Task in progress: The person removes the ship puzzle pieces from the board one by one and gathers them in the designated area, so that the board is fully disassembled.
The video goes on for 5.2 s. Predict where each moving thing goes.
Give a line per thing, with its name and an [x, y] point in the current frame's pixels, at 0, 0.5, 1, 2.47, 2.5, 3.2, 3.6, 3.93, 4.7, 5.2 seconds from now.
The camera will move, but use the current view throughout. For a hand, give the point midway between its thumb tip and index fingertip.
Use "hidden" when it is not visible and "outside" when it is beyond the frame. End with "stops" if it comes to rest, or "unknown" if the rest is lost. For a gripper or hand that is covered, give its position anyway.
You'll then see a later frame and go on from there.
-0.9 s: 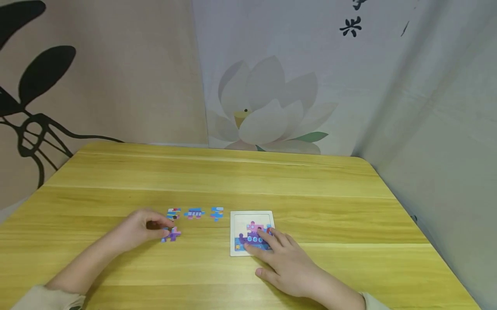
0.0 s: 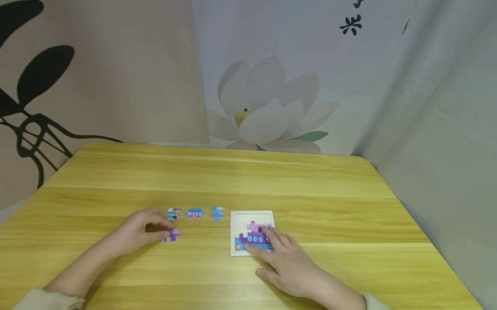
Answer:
left hand: [168, 233] [170, 229] [192, 222] [246, 223] [247, 224] [251, 227] [251, 227] [250, 228] [252, 223] [249, 217]

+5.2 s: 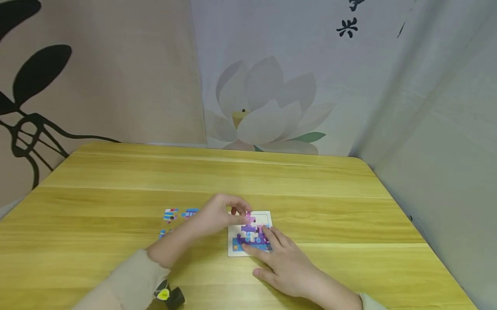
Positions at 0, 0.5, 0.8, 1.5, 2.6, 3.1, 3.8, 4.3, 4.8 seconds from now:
pink ship cabin puzzle piece: [249, 224] [234, 223] [223, 226] [198, 229] [190, 233] stops
left hand: [246, 217] [232, 216] [221, 218] [196, 222] [189, 226] stops

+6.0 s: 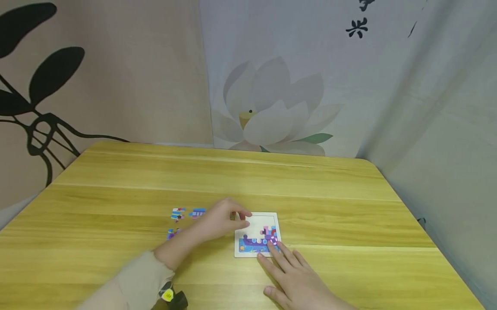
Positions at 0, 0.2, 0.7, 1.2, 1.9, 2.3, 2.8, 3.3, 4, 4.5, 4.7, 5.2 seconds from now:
pink, red and blue ship stern puzzle piece: [269, 232] [269, 232] [269, 232] [270, 232] [271, 231] [271, 227] [262, 222] [247, 223] [223, 230] stops
left hand: [246, 221] [252, 223] [260, 230] [262, 232] [263, 230] [264, 223] [255, 220] [240, 221] [217, 228] [213, 231] stops

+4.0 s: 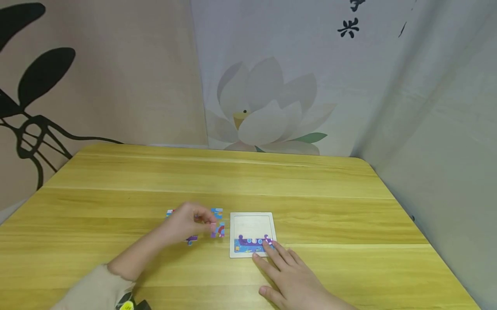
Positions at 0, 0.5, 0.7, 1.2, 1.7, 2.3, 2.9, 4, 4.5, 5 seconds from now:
left hand: [212, 228] [208, 232] [208, 232] [210, 232] [215, 227] [229, 237] [237, 244] [237, 244] [236, 241] [235, 237]

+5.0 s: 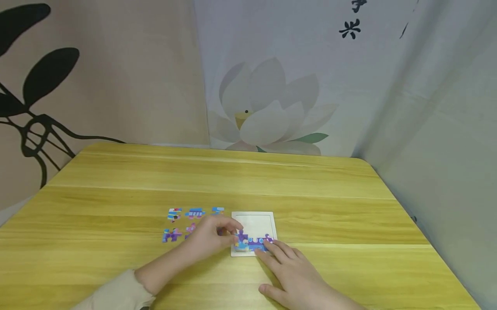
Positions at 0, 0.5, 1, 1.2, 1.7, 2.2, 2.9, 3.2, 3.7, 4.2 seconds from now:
blue and purple corner puzzle piece with orange spot: [241, 240] [230, 240] [214, 245] [210, 248] [193, 253] [174, 258] [165, 257] stops
left hand: [236, 235] [225, 234] [210, 239] [205, 241] [188, 247] [171, 249] [164, 252] [164, 253] [164, 252] [173, 243]

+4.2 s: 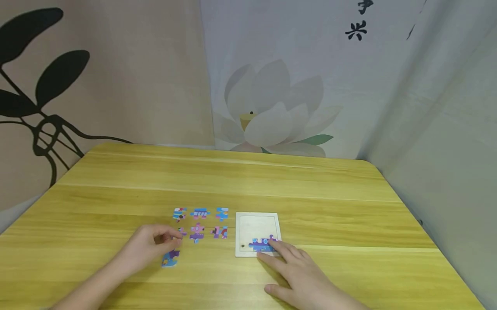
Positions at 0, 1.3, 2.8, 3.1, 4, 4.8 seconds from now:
blue and purple porthole puzzle piece: [259, 245] [259, 245] [260, 244] [261, 244] [258, 236] [230, 238]
left hand: [178, 242] [235, 241] [253, 244] [254, 245] [249, 235] [222, 235]

